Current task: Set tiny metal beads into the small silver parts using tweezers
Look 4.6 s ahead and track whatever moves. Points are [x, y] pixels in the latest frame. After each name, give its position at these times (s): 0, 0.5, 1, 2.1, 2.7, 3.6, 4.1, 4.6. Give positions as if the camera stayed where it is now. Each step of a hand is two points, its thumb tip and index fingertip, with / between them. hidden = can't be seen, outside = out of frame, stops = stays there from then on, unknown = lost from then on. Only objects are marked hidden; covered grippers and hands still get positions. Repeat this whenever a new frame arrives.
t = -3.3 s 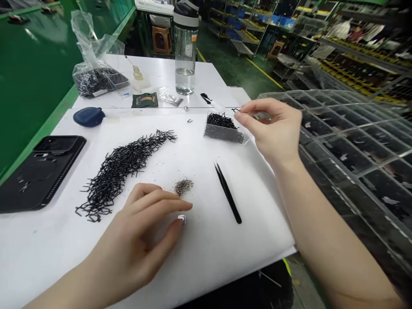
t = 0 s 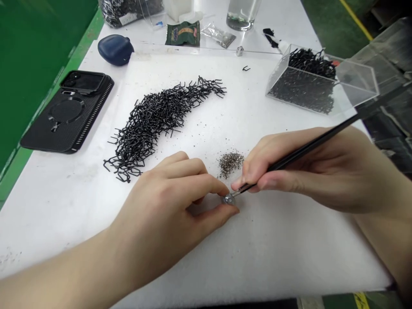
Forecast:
black tweezers: [315, 143] [311, 153] [310, 152] [329, 121] [331, 123] [327, 124] stops
right hand: [251, 189]/[250, 189] [249, 199]/[246, 197] [252, 199]/[249, 200] [256, 167]/[252, 160] [255, 167]/[253, 160] [254, 164]/[253, 161] stops

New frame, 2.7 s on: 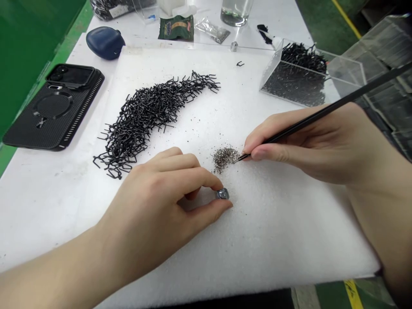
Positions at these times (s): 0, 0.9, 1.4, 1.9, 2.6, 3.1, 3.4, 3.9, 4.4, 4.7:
black tweezers: [321, 114] [317, 116] [317, 117] [317, 118] [302, 150] [297, 150] [296, 150] [296, 146] stops
left hand: [216, 195]/[219, 195] [217, 193]/[219, 194] [216, 194]/[218, 194] [217, 194]/[219, 194] [218, 196]/[221, 196] [220, 196]/[221, 194] [220, 197]/[222, 195] [218, 199]/[220, 196] [219, 197]/[222, 202] [217, 197]/[221, 205]
right hand: [248, 161]/[246, 154] [247, 158]/[246, 155] [247, 158]/[244, 154] [247, 158]/[246, 154] [243, 191]/[240, 193] [244, 194]/[240, 191] [246, 195]/[242, 191] [242, 189]/[240, 189] [242, 189]/[241, 190] [238, 184]/[238, 185]

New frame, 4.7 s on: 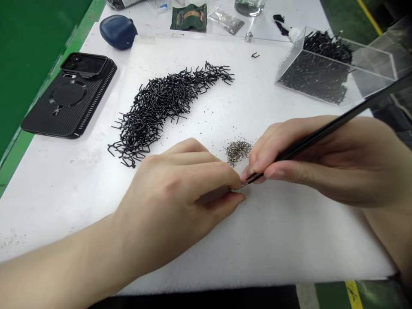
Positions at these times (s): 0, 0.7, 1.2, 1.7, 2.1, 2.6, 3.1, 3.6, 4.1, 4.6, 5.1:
black tweezers: [325, 130] [326, 129] [327, 131] [324, 133] [321, 136] [319, 138] [319, 138] [319, 135] [319, 140] [328, 123] [329, 133]
left hand: [231, 188]/[235, 196] [230, 189]/[236, 187] [227, 187]/[233, 183] [228, 186]/[234, 184] [228, 187]/[234, 186] [228, 188]/[235, 184] [230, 188]/[236, 185] [229, 189]/[234, 187] [230, 189]/[234, 184] [225, 192]/[233, 187] [226, 189]/[226, 183]

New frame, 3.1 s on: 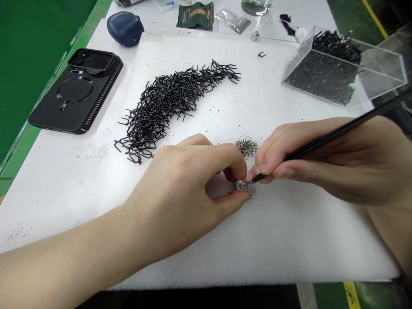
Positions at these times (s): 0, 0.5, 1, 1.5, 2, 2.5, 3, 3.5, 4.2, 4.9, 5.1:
black tweezers: [330, 136] [330, 133] [331, 137] [336, 123] [333, 133] [336, 128] [333, 136] [331, 137] [326, 156] [298, 170] [298, 170]
small silver metal holder: [242, 185] [241, 185] [241, 185] [238, 188] [235, 189] [239, 184] [238, 184] [238, 185] [238, 186] [234, 190] [235, 189]
left hand: [235, 186]/[242, 183] [235, 187]/[240, 184] [235, 187]/[240, 182] [230, 190]/[239, 185] [231, 187]/[232, 181] [234, 182]/[234, 186] [233, 185]/[235, 188] [235, 185]/[235, 185] [233, 188]/[234, 188] [240, 201]/[242, 185] [250, 199]/[237, 189]
right hand: [264, 177]/[263, 177] [267, 175]/[267, 176] [266, 177]/[267, 179] [264, 167]/[264, 169] [261, 177]/[256, 171] [267, 174]/[265, 176] [265, 179]/[262, 181] [262, 181]/[261, 181] [316, 152]/[307, 136] [189, 115]/[182, 119] [175, 121]/[175, 123]

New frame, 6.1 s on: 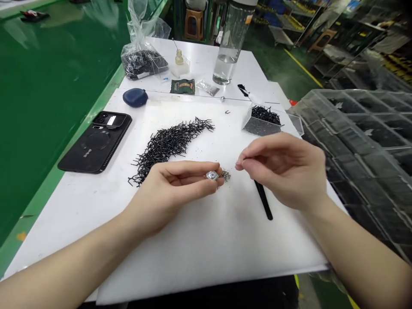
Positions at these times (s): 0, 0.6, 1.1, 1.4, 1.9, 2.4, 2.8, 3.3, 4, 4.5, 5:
small silver metal holder: [212, 175] [218, 178] [218, 178] [218, 178] [218, 178] [218, 182] [219, 187] [217, 187] [218, 183] [211, 174] hidden
small black forked piece: [243, 158] [230, 176] [230, 178] [230, 179] [231, 180] [231, 183] [231, 188] [230, 189] [232, 185] [250, 152] [244, 161]
left hand: [225, 184]/[223, 168] [225, 186]/[222, 173] [225, 187]/[221, 171] [225, 186]/[221, 171] [226, 187]/[221, 172] [226, 192]/[221, 177] [226, 198]/[219, 182] [227, 199]/[219, 182] [228, 192]/[221, 178] [224, 181]/[223, 167] [225, 214]/[229, 216]
right hand: [240, 167]/[244, 157] [234, 180]/[227, 172] [230, 184]/[240, 164] [228, 186]/[238, 169] [234, 179]/[233, 177] [231, 187]/[235, 183] [232, 191]/[237, 194] [229, 194]/[234, 195] [231, 189]/[236, 190] [248, 156]/[267, 146] [241, 168]/[258, 152]

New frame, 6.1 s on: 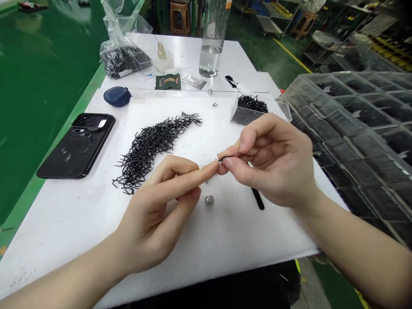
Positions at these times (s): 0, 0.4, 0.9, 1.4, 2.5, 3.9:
black tweezers: [254, 191] [254, 191] [254, 191] [254, 179] [254, 145] [250, 145]
small black forked piece: [226, 158] [227, 147] [272, 90] hidden hidden hidden
left hand: [195, 193]/[229, 164] [194, 188]/[221, 153] [206, 200]/[229, 192] [206, 201]/[212, 197] [209, 199]/[212, 198] [208, 201]/[208, 202]
right hand: [223, 167]/[245, 157] [221, 161]/[241, 141] [275, 93]/[274, 89] [239, 168]/[240, 152] [227, 163]/[220, 164] [222, 171]/[222, 168]

